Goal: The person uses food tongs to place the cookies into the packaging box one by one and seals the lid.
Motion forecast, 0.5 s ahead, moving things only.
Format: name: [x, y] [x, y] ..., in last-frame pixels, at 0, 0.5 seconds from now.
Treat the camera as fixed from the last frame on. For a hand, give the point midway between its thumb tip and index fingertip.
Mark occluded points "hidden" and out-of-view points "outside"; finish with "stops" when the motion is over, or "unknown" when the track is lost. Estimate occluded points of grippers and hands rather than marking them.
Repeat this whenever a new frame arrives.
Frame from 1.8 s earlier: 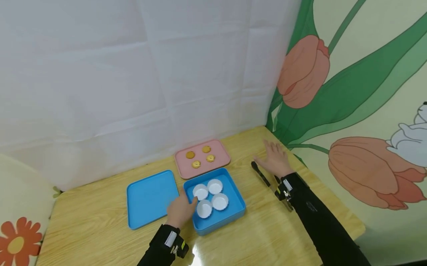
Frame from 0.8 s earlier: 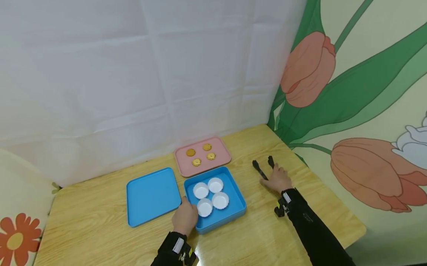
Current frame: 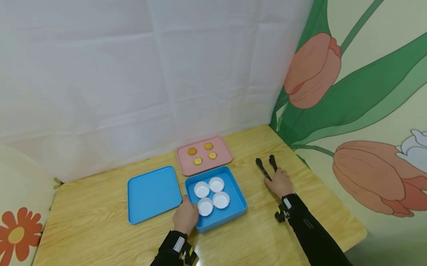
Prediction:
black-tipped metal food tongs: [276, 180] [266, 165]
right hand: [267, 175] [255, 157]

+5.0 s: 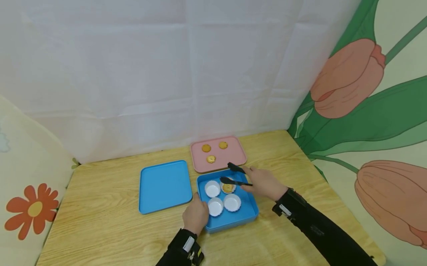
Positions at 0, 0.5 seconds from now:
black-tipped metal food tongs: [258, 183] [250, 150]
right hand: [236, 178] [232, 148]

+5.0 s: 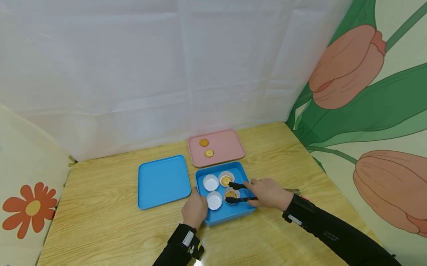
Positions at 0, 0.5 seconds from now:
black-tipped metal food tongs: [261, 193] [261, 182]
right hand: [240, 195] [240, 183]

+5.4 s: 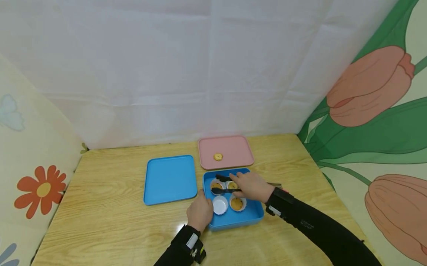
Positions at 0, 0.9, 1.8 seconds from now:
black-tipped metal food tongs: [246, 185] [251, 158] [241, 151]
right hand: [225, 187] [230, 155] [224, 154]

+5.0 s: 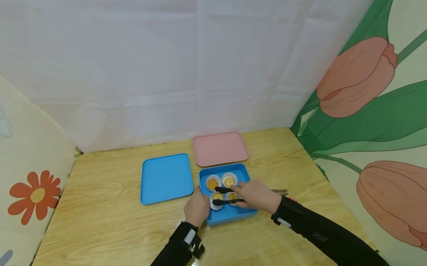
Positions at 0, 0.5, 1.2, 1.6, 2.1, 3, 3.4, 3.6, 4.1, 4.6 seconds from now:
black-tipped metal food tongs: [248, 194] [247, 195] [252, 186] [285, 160] [314, 163] [311, 178] [310, 181] [310, 181] stops
right hand: [228, 199] [226, 199] [232, 185] [267, 149] [300, 151] [299, 171] [298, 173] stops

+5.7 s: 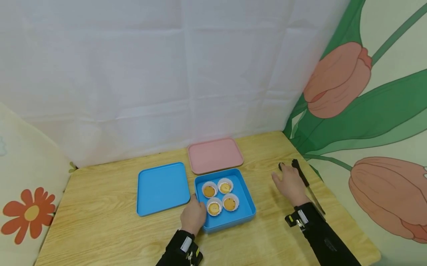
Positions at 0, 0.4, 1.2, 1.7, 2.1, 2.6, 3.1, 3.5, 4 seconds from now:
blue square box lid: [163, 188] [163, 188] [164, 188] [162, 183] [179, 172] [206, 178] [214, 185] [223, 189] [227, 195]
left hand: [191, 200] [189, 194] [180, 205] [174, 190] [166, 176] [182, 170] [180, 163] [183, 172] [191, 182]
right hand: [273, 170] [244, 182] [211, 206] [208, 204] [209, 195] [215, 178] [232, 177] [242, 179] [243, 188]

